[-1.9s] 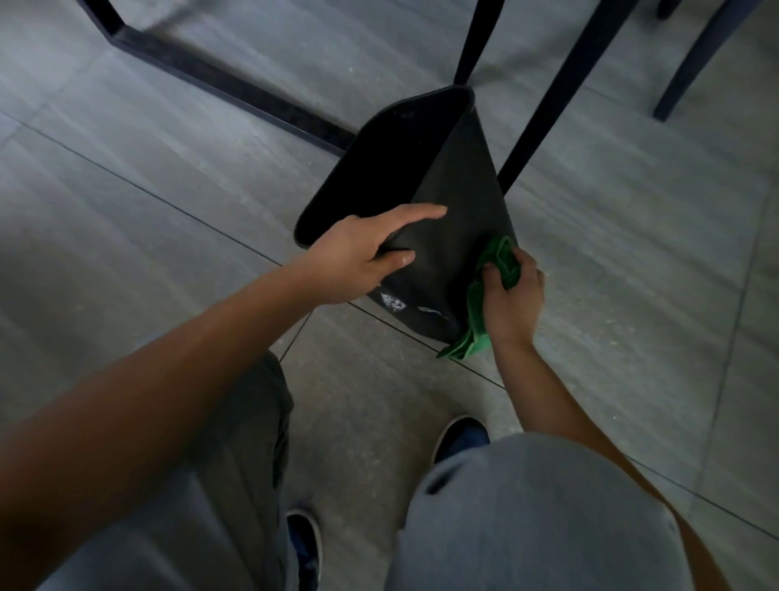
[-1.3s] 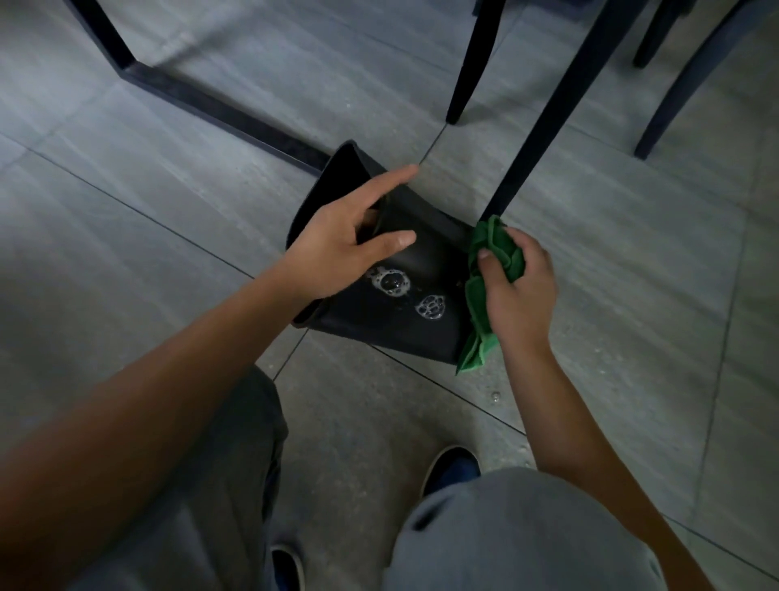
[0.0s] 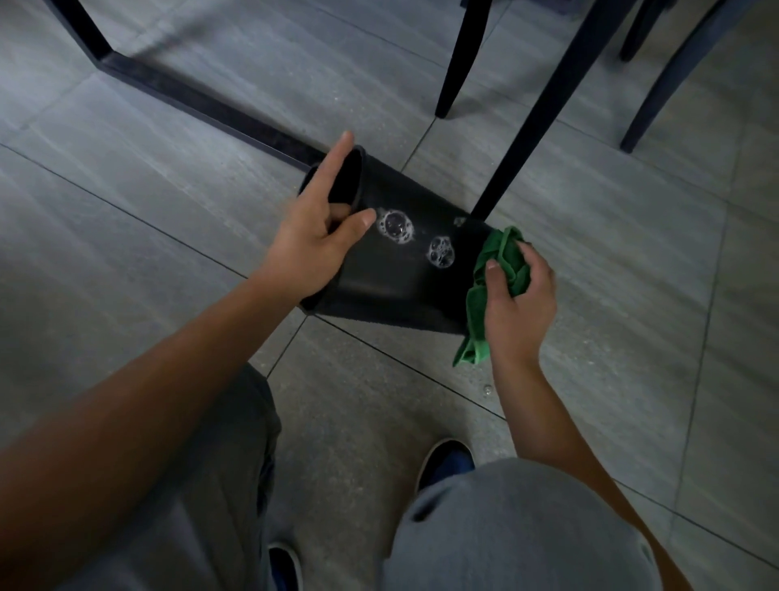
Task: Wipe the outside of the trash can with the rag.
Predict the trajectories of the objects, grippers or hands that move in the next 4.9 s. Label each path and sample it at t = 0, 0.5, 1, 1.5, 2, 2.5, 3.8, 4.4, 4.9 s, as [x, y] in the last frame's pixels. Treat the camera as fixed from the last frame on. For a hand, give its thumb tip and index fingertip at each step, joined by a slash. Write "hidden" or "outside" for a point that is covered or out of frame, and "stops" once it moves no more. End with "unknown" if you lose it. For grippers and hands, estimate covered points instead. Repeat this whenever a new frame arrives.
black plastic trash can: [396, 250] [391, 256] [376, 264] [378, 271] [390, 280] [380, 279] [386, 282] [396, 292] [405, 292]
green rag: [492, 288] [480, 287] [496, 287] [490, 295] [542, 224] [484, 280] [472, 264] [513, 317] [433, 256]
left hand: [368, 216]/[344, 141] [347, 223]/[332, 160] [332, 211]/[345, 165] [332, 207]/[326, 161] [336, 213]/[338, 173] [348, 207]/[333, 159] [335, 199]/[335, 171] [348, 207]/[340, 175] [358, 212]/[353, 196]
right hand: [494, 263]/[517, 243] [492, 268]/[514, 244] [525, 255]/[539, 243] [488, 270]/[509, 255] [530, 242]/[569, 203] [487, 264]/[519, 242] [458, 256]/[475, 229] [520, 287]/[527, 270] [406, 262]/[414, 220]

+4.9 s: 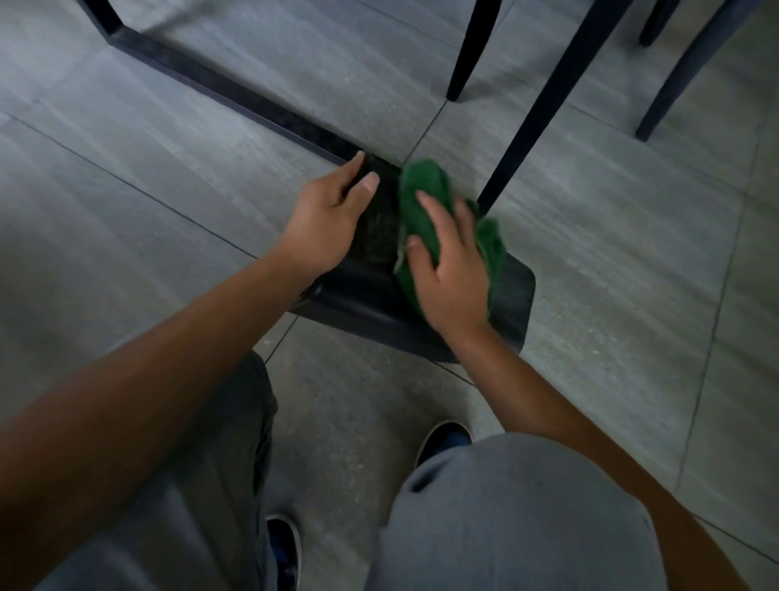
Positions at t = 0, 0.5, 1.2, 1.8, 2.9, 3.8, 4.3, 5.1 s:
black plastic trash can: [411, 268] [410, 267] [404, 263] [419, 270] [409, 268] [401, 261] [398, 250] [410, 250]
green rag: [441, 232] [494, 267] [467, 260] [442, 244] [434, 226] [503, 274] [421, 272] [468, 239]
left hand: [366, 183]/[362, 169] [360, 158]/[376, 163] [355, 158]/[382, 172] [374, 182]/[382, 177] [353, 194]/[348, 170] [355, 191]/[349, 157] [340, 170]/[346, 154] [362, 161]/[369, 144]
right hand: [413, 237]/[423, 195] [439, 250]/[452, 215] [390, 267]/[409, 220] [381, 250]/[391, 199] [445, 234]/[429, 193] [511, 251]/[532, 221] [429, 286]/[428, 251] [479, 214]/[491, 183]

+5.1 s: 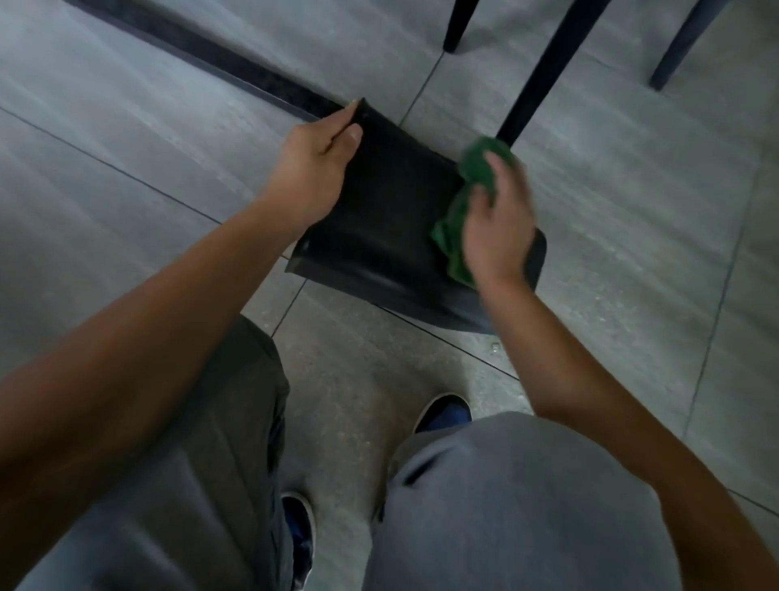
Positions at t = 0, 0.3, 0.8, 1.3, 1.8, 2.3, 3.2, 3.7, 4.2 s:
black plastic trash can: [408, 225] [404, 226] [409, 230] [408, 230] [422, 227] [421, 221] [449, 198] [441, 212] [450, 218]
green rag: [470, 210] [410, 247] [514, 235] [543, 292] [471, 220] [501, 222] [595, 179] [565, 252] [553, 285]
left hand: [350, 128]/[357, 108] [330, 133]/[334, 116] [342, 132]/[342, 111] [348, 128]/[350, 103] [405, 179]/[429, 146] [428, 224]/[468, 160] [335, 201]/[340, 155] [332, 173]/[330, 112] [342, 180]/[340, 126]
right hand: [481, 182]/[494, 146] [424, 264]/[417, 228] [532, 218]/[544, 172] [531, 293]/[543, 270] [457, 117]/[480, 85] [462, 148]/[501, 94] [577, 150]/[593, 70] [559, 236]/[582, 177] [563, 230]/[582, 177]

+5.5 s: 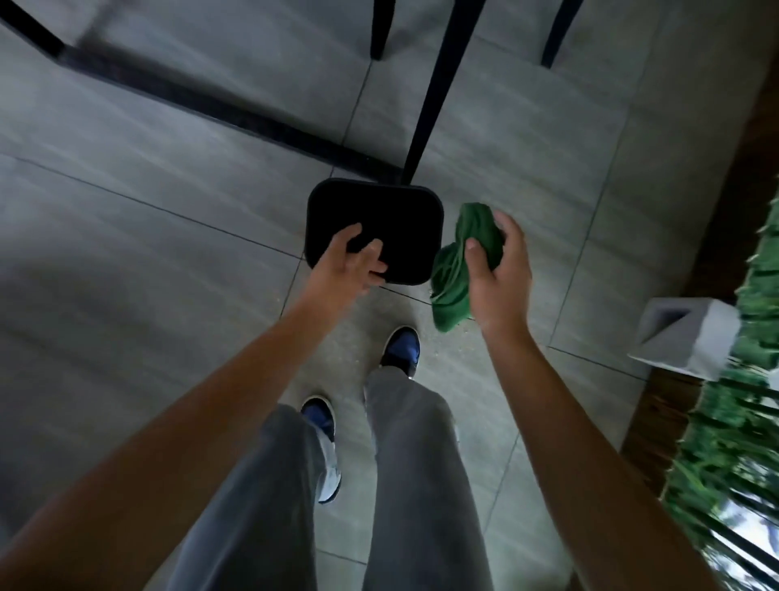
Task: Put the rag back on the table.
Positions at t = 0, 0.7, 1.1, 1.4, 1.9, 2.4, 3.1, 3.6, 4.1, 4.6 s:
green rag: [464, 266] hidden hidden hidden hidden hidden hidden outside outside outside

